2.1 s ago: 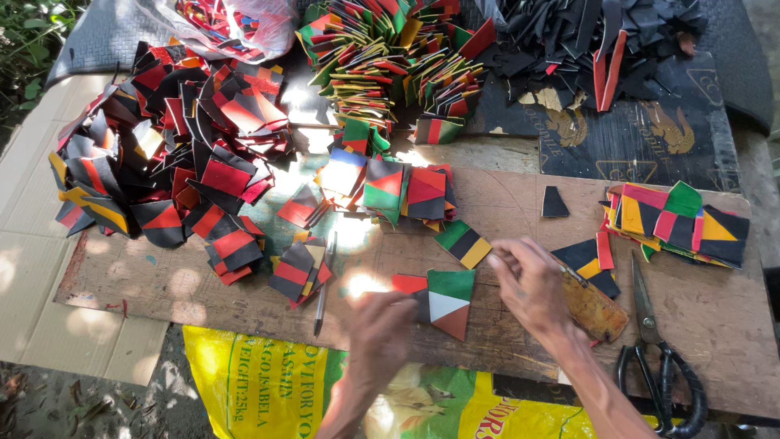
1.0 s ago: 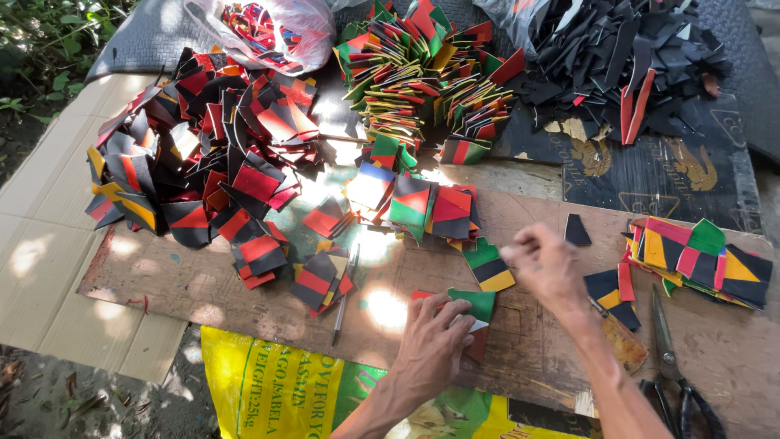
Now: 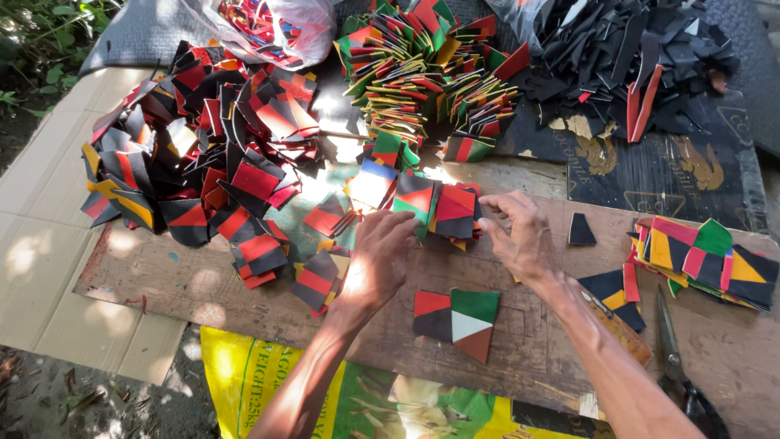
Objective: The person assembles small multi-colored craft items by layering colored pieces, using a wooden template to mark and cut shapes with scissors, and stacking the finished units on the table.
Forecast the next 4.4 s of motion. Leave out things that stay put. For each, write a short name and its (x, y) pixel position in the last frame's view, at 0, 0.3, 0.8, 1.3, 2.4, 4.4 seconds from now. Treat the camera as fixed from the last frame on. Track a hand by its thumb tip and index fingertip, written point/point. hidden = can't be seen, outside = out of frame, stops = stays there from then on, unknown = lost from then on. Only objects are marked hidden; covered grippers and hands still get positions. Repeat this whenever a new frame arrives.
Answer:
black piece with red stripe: (233, 222) (233, 222) (233, 222) (233, 222) (271, 170) (236, 186)
left hand: (409, 243)/(416, 220) (416, 238)/(430, 210) (419, 230)/(430, 206) (417, 234)/(430, 206) (257, 152)/(264, 150) (223, 204)/(223, 197)
right hand: (480, 222)/(481, 202) (459, 225)/(468, 187) (458, 218)/(473, 183) (457, 216)/(468, 183) (526, 228)/(529, 223) unknown

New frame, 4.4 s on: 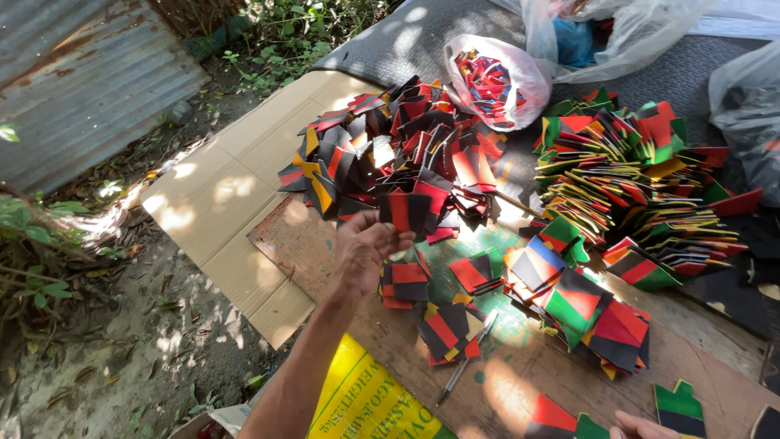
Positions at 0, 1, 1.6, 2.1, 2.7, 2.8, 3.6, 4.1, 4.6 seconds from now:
black piece with red stripe: (403, 212) (493, 278) (491, 281) (534, 323) (659, 379) outside outside outside outside
left hand: (392, 225)/(393, 219) (494, 290)/(484, 257) (501, 269)/(511, 255) (522, 293)/(523, 269) (577, 344)/(579, 318) (580, 381)/(586, 354) outside outside outside

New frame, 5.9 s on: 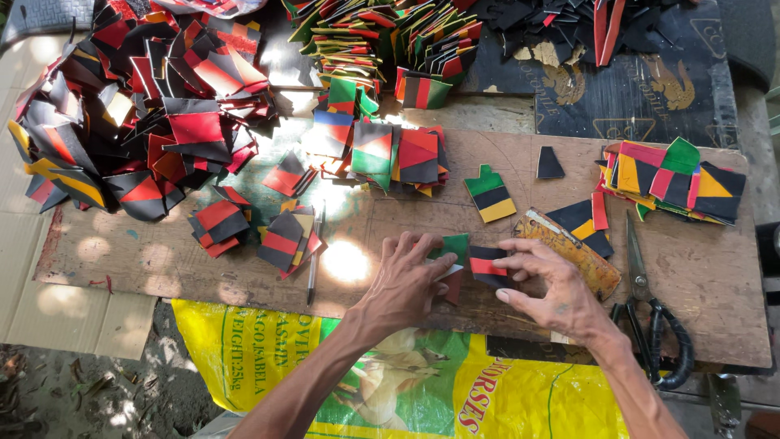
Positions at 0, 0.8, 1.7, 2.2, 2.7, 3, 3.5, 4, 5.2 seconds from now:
black piece with red stripe: (490, 267) (484, 273) (487, 274) (494, 273) (482, 273) (480, 272) (486, 284) stops
wooden template: (569, 254) (569, 254) (569, 254) (569, 254) (569, 254) (569, 254) (580, 249) (458, 259) (446, 266)
left hand: (441, 293)/(454, 258) (441, 292)/(453, 257) (442, 295)/(455, 258) (445, 294)/(456, 257) (443, 294)/(455, 257) (443, 294)/(453, 256) (368, 230)/(361, 201) (408, 247)/(407, 227) (399, 249)/(395, 234)
right hand: (499, 300)/(494, 270) (488, 317)/(488, 271) (489, 293)/(497, 249) (508, 259)/(509, 241) (487, 261)/(492, 244) (490, 261)/(494, 243) (593, 280)/(610, 258) (502, 257)/(508, 229) (498, 286)/(491, 266)

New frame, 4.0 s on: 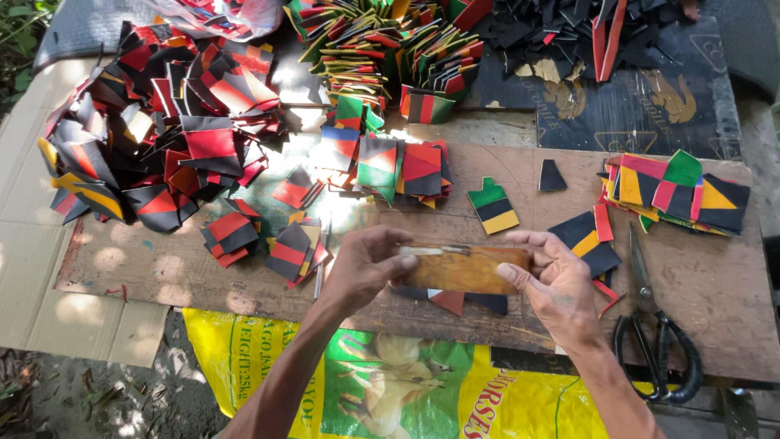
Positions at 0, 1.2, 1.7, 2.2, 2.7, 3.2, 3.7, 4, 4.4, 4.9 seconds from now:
wooden template: (463, 270) (451, 269) (442, 274) (438, 272) (437, 273) (436, 271) (437, 270) (436, 270) (454, 270) (457, 269)
left hand: (412, 256)/(411, 237) (404, 259)/(400, 244) (395, 269)/(389, 247) (392, 271)/(387, 249) (388, 265)/(389, 250) (391, 267)/(388, 245) (390, 266)/(388, 244) (389, 266)/(387, 246) (442, 288)/(459, 269) (440, 291)/(462, 272)
right hand: (505, 267)/(510, 240) (502, 296)/(494, 276) (496, 300)/(492, 280) (492, 299)/(487, 277) (498, 306)/(464, 275) (496, 302)/(466, 276) (497, 303)/(465, 275) (496, 303)/(464, 275) (494, 302)/(482, 262) (489, 312)/(505, 245)

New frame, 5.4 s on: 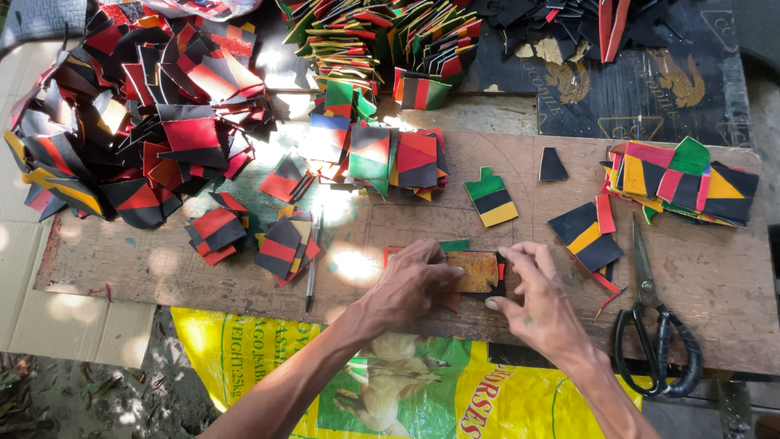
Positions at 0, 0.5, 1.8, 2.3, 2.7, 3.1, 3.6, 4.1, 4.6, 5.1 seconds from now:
left hand: (435, 289)/(461, 272) (435, 289)/(460, 272) (444, 282)/(451, 251) (454, 300)/(457, 245) (452, 298)/(455, 247) (449, 297)/(455, 248) (453, 304)/(452, 250) (447, 308)/(452, 250) (456, 305)/(455, 252) (447, 305)/(451, 249)
right hand: (491, 304)/(502, 248) (503, 255)/(507, 233) (507, 268)/(507, 245) (507, 282)/(506, 257) (508, 297)/(507, 256) (517, 285)/(515, 255) (490, 315)/(489, 266) (479, 296)/(481, 253) (499, 280)/(478, 246) (483, 308)/(483, 269)

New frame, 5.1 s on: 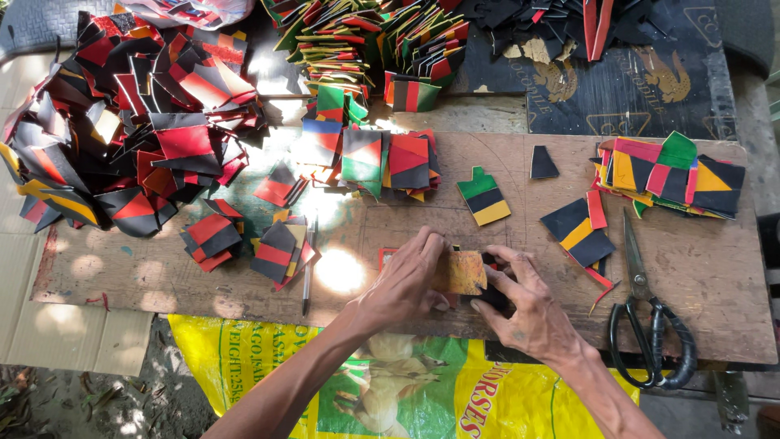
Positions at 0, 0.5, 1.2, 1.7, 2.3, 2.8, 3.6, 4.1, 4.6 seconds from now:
wooden template: (457, 272) (458, 271) (453, 271) (441, 274) (434, 275) (432, 275) (432, 275) (427, 275) (425, 274)
left hand: (443, 306)/(444, 250) (444, 306)/(444, 250) (446, 306)/(452, 252) (396, 279)/(406, 259) (381, 280)/(384, 250) (378, 281)/(385, 256) (369, 278)/(374, 248) (380, 291)/(384, 268) (377, 297)/(380, 255)
right hand: (478, 308)/(477, 268) (471, 299)/(475, 263) (490, 295)/(492, 258) (488, 291)/(480, 269) (485, 294)/(474, 272) (483, 293)/(475, 272) (485, 304)/(453, 270) (453, 315)/(444, 279) (448, 312)/(443, 275)

